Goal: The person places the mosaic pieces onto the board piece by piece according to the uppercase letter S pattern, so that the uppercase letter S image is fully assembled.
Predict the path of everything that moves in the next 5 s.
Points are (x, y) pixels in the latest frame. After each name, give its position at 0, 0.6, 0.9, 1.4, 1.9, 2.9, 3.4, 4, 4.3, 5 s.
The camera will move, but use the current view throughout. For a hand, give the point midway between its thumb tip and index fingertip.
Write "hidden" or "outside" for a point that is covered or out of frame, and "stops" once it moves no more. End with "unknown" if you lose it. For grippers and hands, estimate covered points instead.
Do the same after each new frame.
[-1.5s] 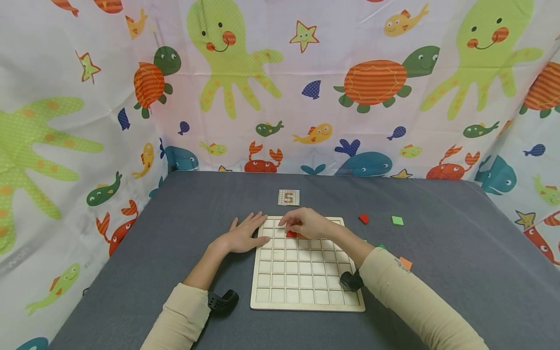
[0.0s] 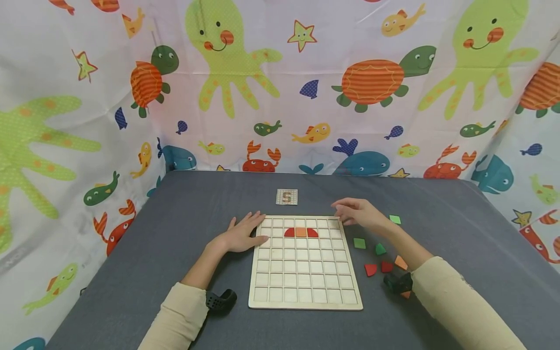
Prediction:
light green square tile: (360, 243) (360, 243) (360, 243) (360, 243) (360, 243) (358, 242) (361, 243) (358, 238) (355, 236) (338, 234)
right hand: (337, 206) (353, 208) (358, 209) (363, 213) (359, 223) (354, 239) (354, 241) (356, 234) (354, 233) (337, 232)

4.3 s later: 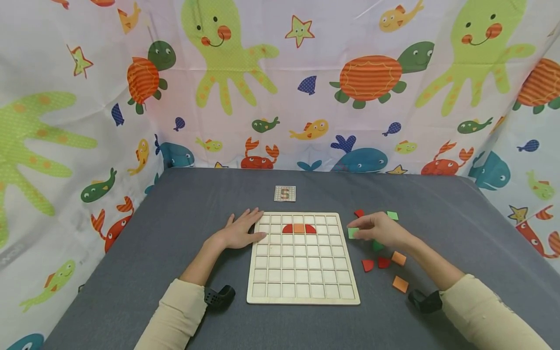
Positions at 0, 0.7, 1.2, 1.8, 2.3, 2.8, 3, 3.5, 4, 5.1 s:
light green square tile: (353, 232) (335, 231) (318, 233) (304, 235) (297, 236) (293, 237) (292, 238) (290, 238) stops
right hand: (351, 229) (335, 229) (319, 231) (306, 233) (298, 234) (293, 235) (291, 234) (290, 232) (286, 230) (286, 223)

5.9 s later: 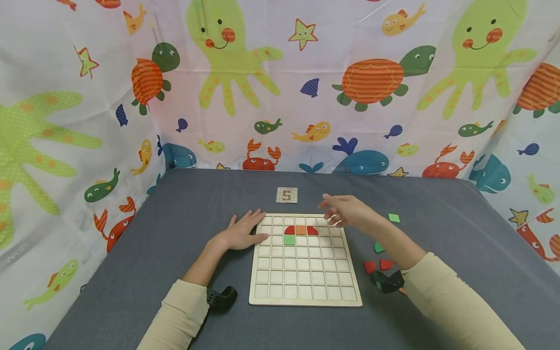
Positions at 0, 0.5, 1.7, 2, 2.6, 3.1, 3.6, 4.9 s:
right hand: (323, 202) (342, 199) (368, 197) (371, 198) (367, 198) (360, 209) stops

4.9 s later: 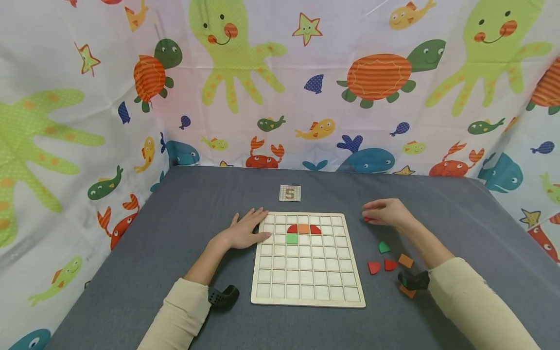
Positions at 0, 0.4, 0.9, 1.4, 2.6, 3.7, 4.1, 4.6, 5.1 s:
red quarter-circle tile: (368, 219) (363, 221) (356, 223) (349, 226) (328, 228) (304, 241) (298, 244) (295, 246) (293, 247)
right hand: (364, 210) (360, 215) (356, 217) (349, 222) (328, 229) (305, 242) (300, 245) (296, 247) (295, 246)

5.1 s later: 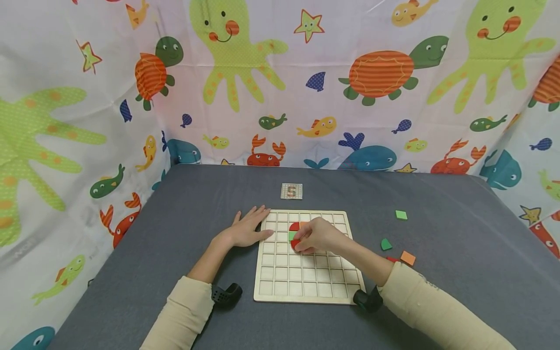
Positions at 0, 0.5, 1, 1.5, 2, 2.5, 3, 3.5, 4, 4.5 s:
right hand: (297, 244) (297, 245) (296, 245) (296, 245) (295, 245) (293, 243) (291, 240) (297, 231) (313, 219) (335, 210)

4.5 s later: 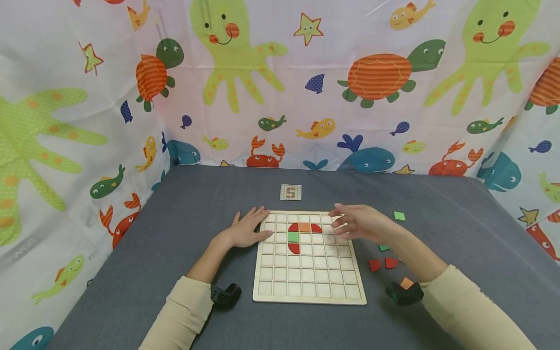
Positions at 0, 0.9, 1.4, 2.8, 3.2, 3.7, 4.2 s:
right hand: (334, 211) (369, 211) (383, 216) (405, 239) (401, 251) stops

